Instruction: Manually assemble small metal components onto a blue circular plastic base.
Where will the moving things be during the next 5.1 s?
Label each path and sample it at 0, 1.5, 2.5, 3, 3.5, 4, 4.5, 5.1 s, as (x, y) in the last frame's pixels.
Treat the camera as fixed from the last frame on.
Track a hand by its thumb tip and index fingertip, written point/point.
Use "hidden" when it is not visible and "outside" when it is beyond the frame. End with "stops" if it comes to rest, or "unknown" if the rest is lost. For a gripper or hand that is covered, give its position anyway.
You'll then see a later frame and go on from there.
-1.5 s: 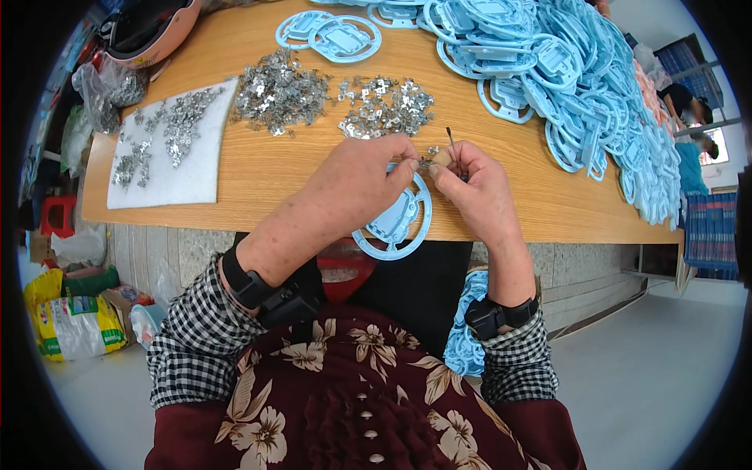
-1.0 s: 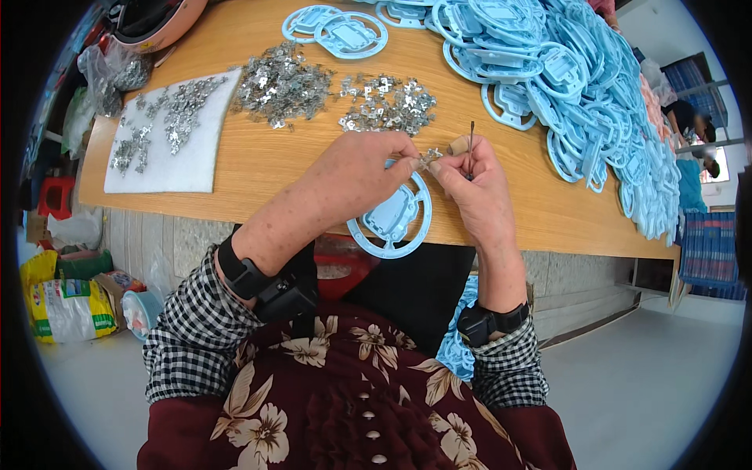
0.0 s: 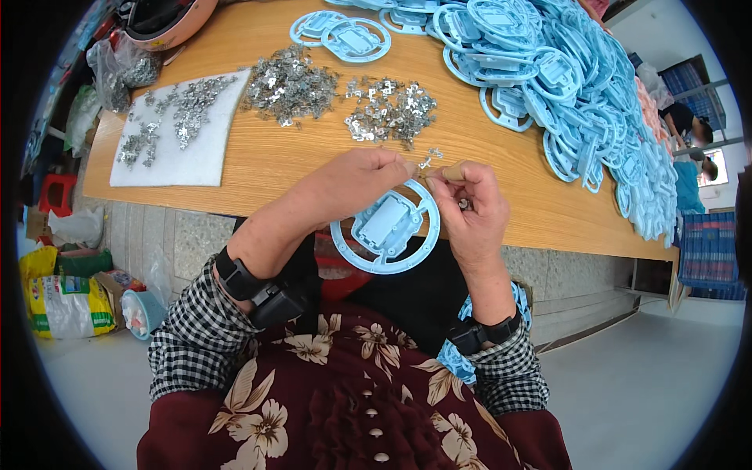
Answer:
light blue circular plastic base: (385, 224) (398, 192) (426, 175) (410, 185) (409, 193) (399, 207) (388, 202) (381, 184)
thin metal pick tool: (448, 181) (483, 192) (484, 204) (483, 207) (467, 214) (463, 211) (445, 203) (461, 190)
small metal contact plate with spring: (422, 176) (452, 203) (448, 204) (448, 208) (432, 213) (429, 217) (417, 220) (427, 195)
left hand: (409, 168)/(408, 188) (390, 147)/(402, 144) (391, 156)/(407, 138) (377, 147)/(398, 147) (381, 155)/(403, 153) (365, 150)/(399, 157) (374, 159)/(397, 151) (370, 141)/(382, 145)
right hand: (430, 183)/(446, 176) (461, 203)/(451, 201) (458, 210)/(449, 211) (456, 215)/(451, 216) (440, 222)/(438, 221) (439, 221)/(432, 222) (428, 219)/(416, 226) (434, 198)/(425, 209)

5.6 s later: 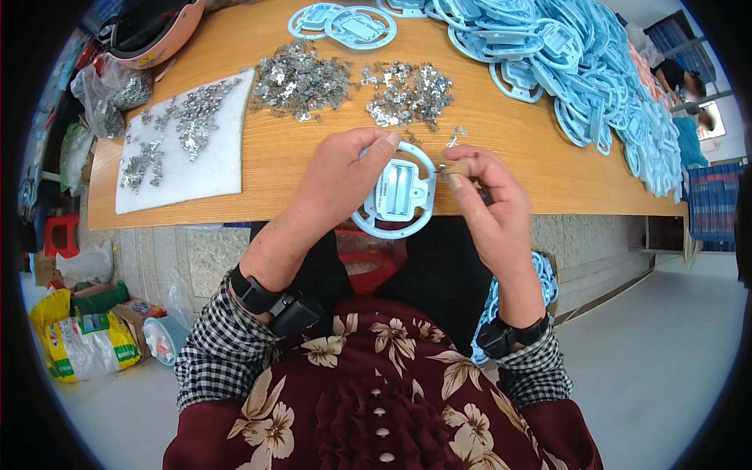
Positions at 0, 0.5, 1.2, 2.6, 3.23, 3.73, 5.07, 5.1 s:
light blue circular plastic base: (394, 190) (392, 201) (395, 198) (376, 174) (365, 163) (401, 189) (329, 238) (327, 238)
thin metal pick tool: (464, 176) (423, 171) (443, 169) (450, 158) (462, 171) (472, 181) (352, 134) (352, 133)
left hand: (393, 137)/(394, 152) (400, 147)/(393, 167) (395, 165)/(400, 157) (391, 171)/(404, 149) (380, 151)/(404, 126) (362, 175)/(375, 144) (340, 192)/(346, 198) (341, 195)/(347, 200)
right hand: (456, 181)/(455, 172) (425, 175)/(428, 168) (443, 182)/(436, 158) (454, 171)/(440, 155) (403, 197)/(391, 162) (439, 218)/(433, 208) (367, 141)/(378, 136) (364, 142)/(375, 137)

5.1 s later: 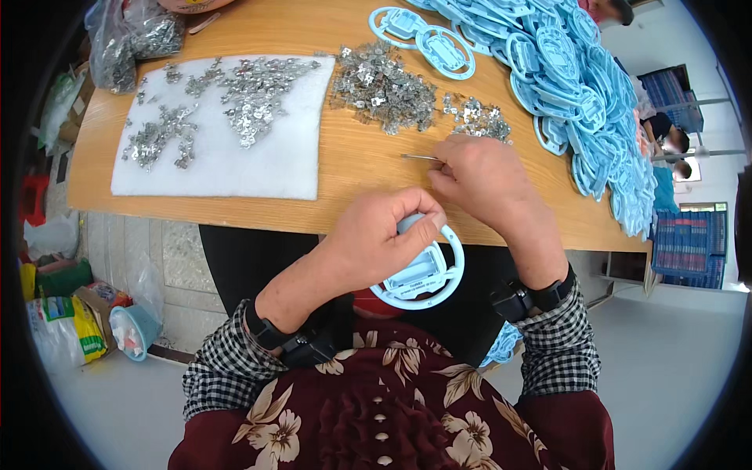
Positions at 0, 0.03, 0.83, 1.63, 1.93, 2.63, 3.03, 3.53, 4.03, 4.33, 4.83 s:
light blue circular plastic base: (416, 262) (415, 263) (419, 251) (411, 246) (413, 241) (422, 246) (424, 233) (423, 262) (418, 276) (414, 272) (409, 278)
thin metal pick tool: (428, 159) (427, 158) (457, 174) (453, 175) (485, 185) (472, 188) (493, 209) (485, 231) (465, 253) (457, 249) (443, 245)
small metal contact plate with spring: hidden hidden (440, 195) (430, 194) (460, 196) (444, 195) (467, 227) (453, 246) (447, 274) (441, 271) (431, 267)
left hand: (439, 223)/(433, 225) (441, 225)/(434, 227) (436, 196)/(429, 196) (422, 194)/(416, 198) (430, 190)/(421, 190) (436, 194)/(431, 195) (424, 181)/(432, 179) (428, 259)/(429, 212) (421, 270)/(414, 226) (417, 266)/(407, 221) (418, 270)/(412, 233)
right hand: (443, 169)/(452, 167) (441, 170)/(449, 167) (452, 197)/(457, 196) (445, 200)/(441, 197) (466, 199)/(468, 201) (455, 197)/(450, 199) (476, 220)/(474, 219) (463, 252)/(453, 237) (457, 271)/(458, 253) (448, 265)/(458, 259) (440, 266)/(447, 259)

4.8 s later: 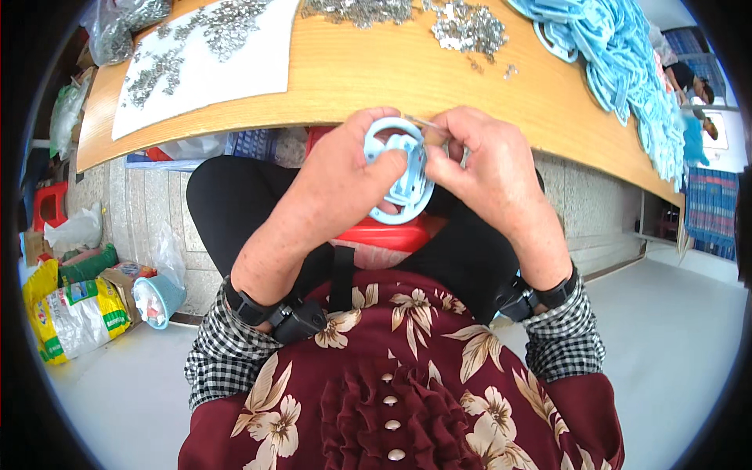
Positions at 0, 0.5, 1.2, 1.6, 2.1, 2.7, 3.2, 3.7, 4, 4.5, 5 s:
light blue circular plastic base: (398, 170) (402, 165) (409, 174) (414, 179) (384, 167) (396, 180) (357, 175) (362, 154) (347, 162) (306, 165) (297, 165)
thin metal pick tool: (434, 127) (413, 129) (474, 127) (480, 123) (464, 147) (444, 53) (404, 36) (400, 29) (308, 20) (272, 38) (271, 31)
left hand: (404, 154)/(400, 123) (407, 153)/(404, 116) (395, 155)/(404, 111) (401, 158)/(413, 116) (386, 121)/(426, 146) (367, 147)/(393, 130) (341, 134)/(360, 120) (329, 114)/(354, 104) (317, 122)/(342, 112) (274, 127)/(300, 115) (265, 136)/(288, 115)
right hand: (432, 151)/(442, 145) (433, 145)/(444, 140) (446, 131)/(438, 149) (447, 130)/(433, 140) (415, 149)/(420, 127) (427, 64)/(423, 46) (398, 46)/(406, 40) (389, 44)/(399, 36) (305, 33)/(306, 18) (269, 47)/(273, 36) (267, 50)/(274, 37)

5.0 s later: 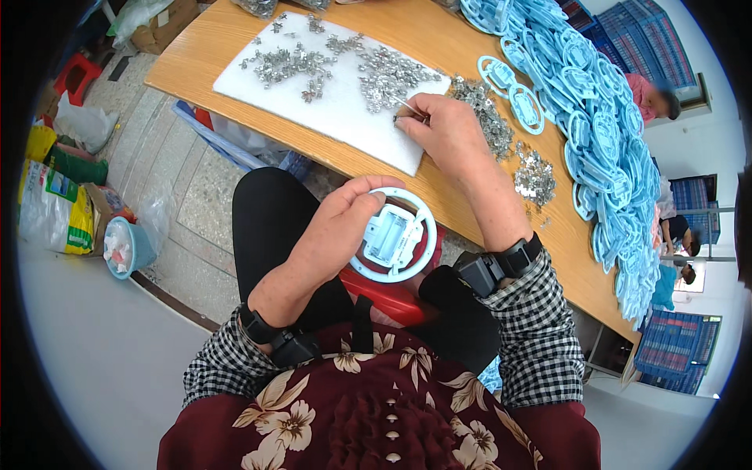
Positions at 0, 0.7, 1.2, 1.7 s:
light blue circular plastic base: (391, 235) (397, 223) (440, 229) (463, 217)
thin metal pick tool: (412, 109) (469, 125) (492, 202) (490, 198)
small silver metal clip: (395, 119) (437, 130) (464, 207) hidden
left hand: (379, 199)/(398, 190) (384, 189)/(403, 177) (435, 189)/(446, 186) (470, 181)/(471, 184)
right hand: (404, 124)/(410, 115) (444, 131)/(448, 142) (468, 216)/(475, 214) (487, 208)/(494, 200)

